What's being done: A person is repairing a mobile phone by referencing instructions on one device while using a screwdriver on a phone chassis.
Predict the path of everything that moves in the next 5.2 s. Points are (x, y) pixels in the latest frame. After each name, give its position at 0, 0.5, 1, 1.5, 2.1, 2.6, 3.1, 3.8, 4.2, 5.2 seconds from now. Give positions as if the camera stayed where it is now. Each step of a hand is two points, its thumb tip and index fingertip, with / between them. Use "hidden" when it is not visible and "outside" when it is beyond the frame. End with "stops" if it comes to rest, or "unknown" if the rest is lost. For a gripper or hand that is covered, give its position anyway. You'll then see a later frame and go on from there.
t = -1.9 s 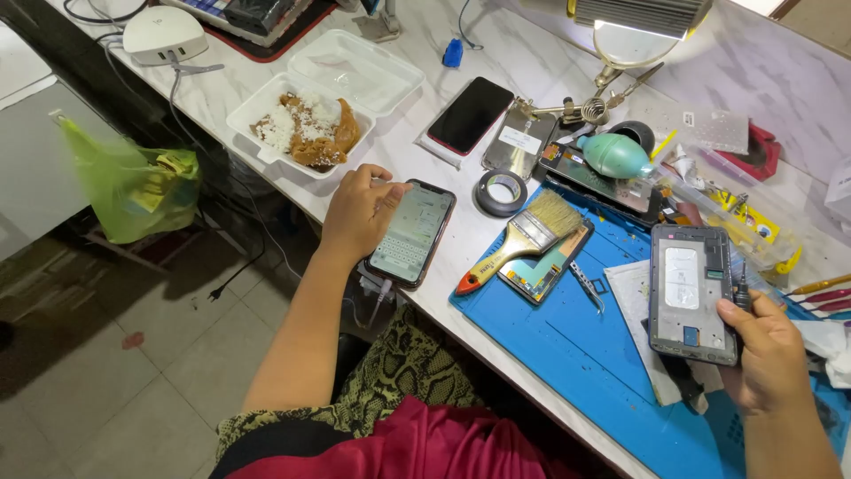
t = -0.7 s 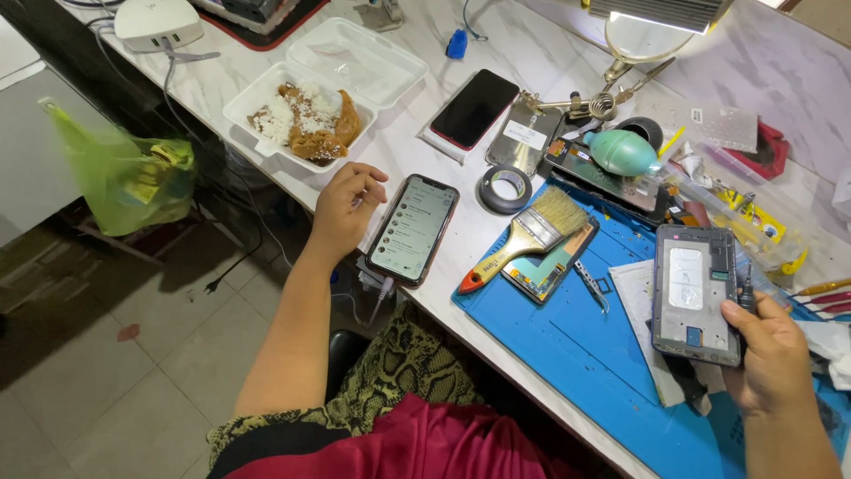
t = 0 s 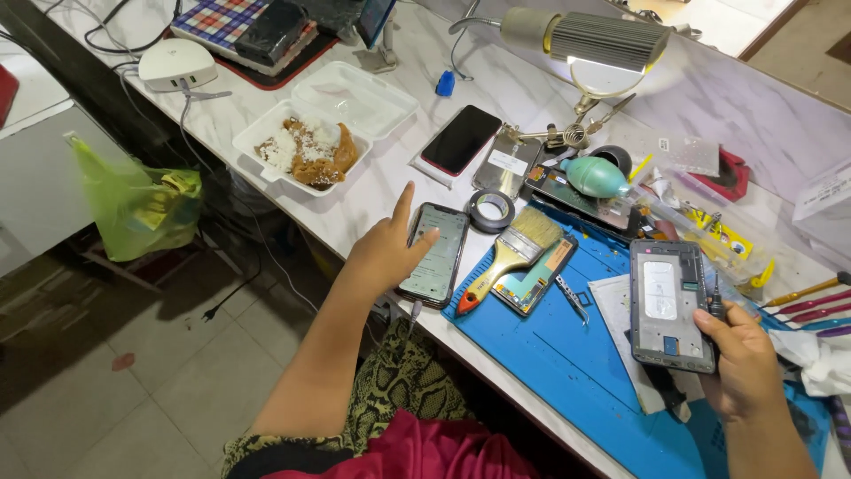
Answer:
smartphone with lit screen in brown case: (435, 254) (438, 252) (428, 212) (428, 219) (432, 225) (436, 228) (436, 229) (433, 228) (432, 226) (426, 231)
left hand: (434, 230)/(408, 183) (418, 227)/(421, 206) (395, 204)/(404, 181) (395, 217)/(407, 189) (409, 243)/(414, 195) (413, 229)/(415, 195) (410, 232)/(415, 195) (409, 230)/(413, 195) (413, 225)/(411, 194) (394, 243)/(407, 196)

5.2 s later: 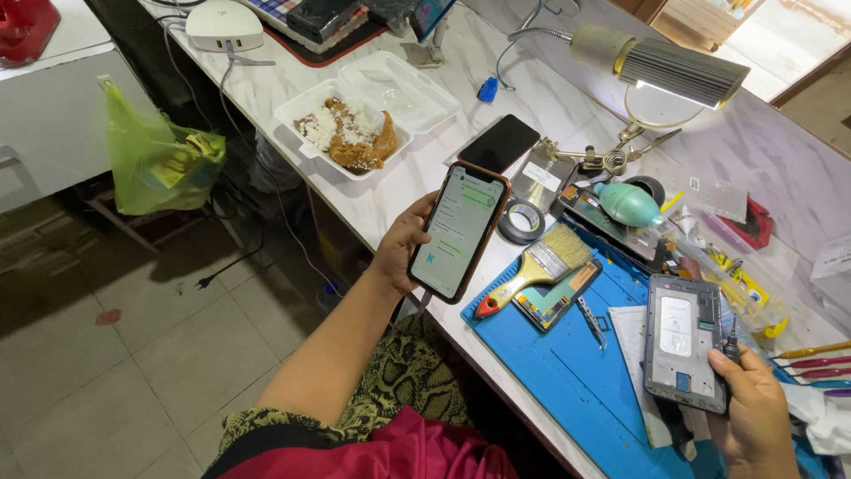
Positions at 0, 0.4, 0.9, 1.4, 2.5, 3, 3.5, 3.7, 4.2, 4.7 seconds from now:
left hand: (427, 238)/(446, 194) (430, 242)/(445, 194) (438, 230)/(445, 194) (428, 241)/(442, 196) (432, 224)/(450, 194) (430, 218)/(451, 193) (427, 234)/(447, 193) stops

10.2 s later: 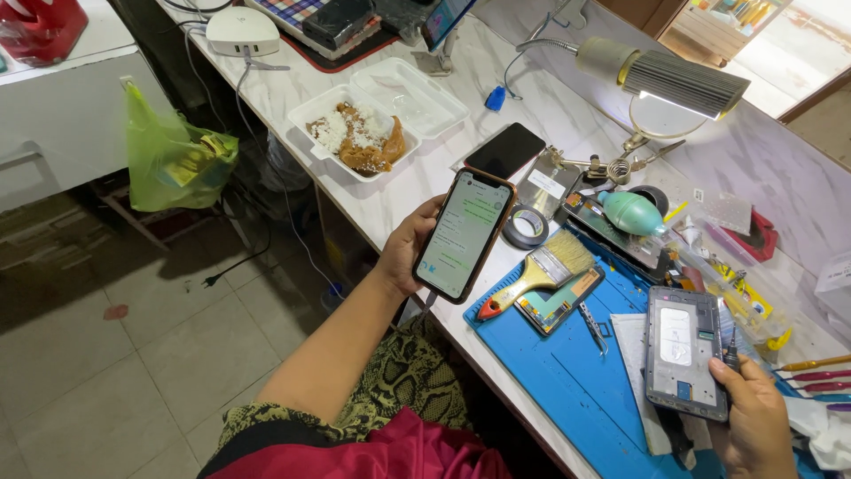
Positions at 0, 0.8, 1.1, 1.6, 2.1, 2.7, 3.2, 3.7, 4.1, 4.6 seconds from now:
smartphone with lit screen in brown case: (464, 234) (462, 235) (455, 227) (459, 229) (455, 228) (462, 241) (466, 244) (453, 256) (452, 263) (452, 263)
left hand: (436, 223)/(455, 198) (431, 216)/(453, 200) (421, 216)/(443, 197) (422, 212)/(443, 198) (429, 216)/(445, 201) (438, 195)/(465, 212) (435, 190)/(465, 214) (451, 195)/(452, 202) (450, 229)/(457, 205) (430, 232)/(439, 260)

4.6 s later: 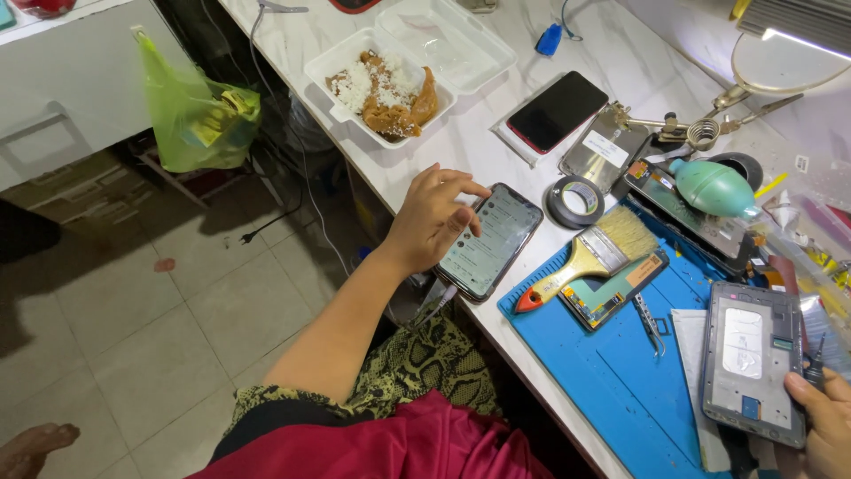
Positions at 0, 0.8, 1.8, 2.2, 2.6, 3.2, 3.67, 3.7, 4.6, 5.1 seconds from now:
left hand: (466, 213)/(475, 239) (464, 211)/(484, 229) (474, 204)/(483, 225) (467, 205)/(473, 232) (467, 202)/(467, 234) (480, 206)/(484, 230) (486, 209)/(501, 211) (487, 209)/(502, 207) (495, 206)/(506, 187) (496, 207)/(508, 182)

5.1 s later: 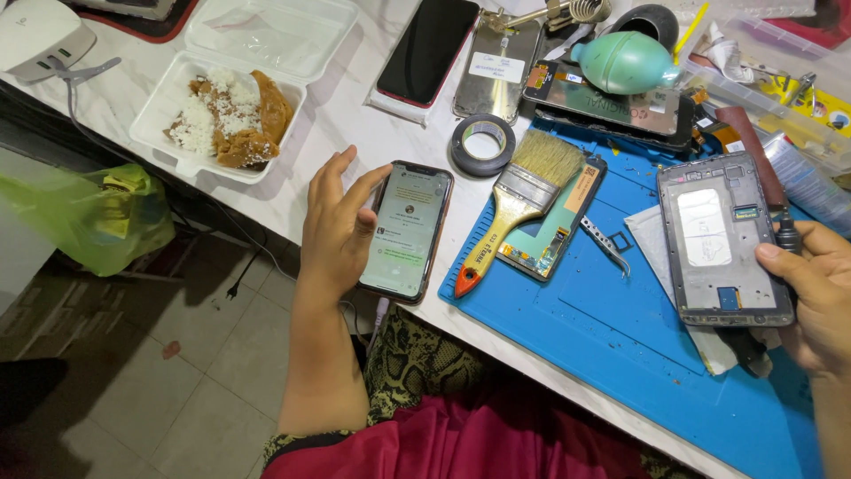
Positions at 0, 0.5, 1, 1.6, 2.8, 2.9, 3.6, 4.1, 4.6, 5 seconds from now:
smartphone with lit screen in brown case: (406, 230) (406, 230) (406, 230) (406, 230) (410, 233) (410, 230) (350, 188) (324, 177) (364, 178) (368, 182)
left hand: (364, 217)/(390, 166) (331, 221)/(385, 238) (343, 215)/(395, 213) (346, 212)/(393, 203) (436, 297)/(382, 185) (433, 299)/(389, 180) (390, 270)/(258, 177) (255, 229)/(286, 155) (316, 213)/(300, 163) (327, 219)/(304, 163)

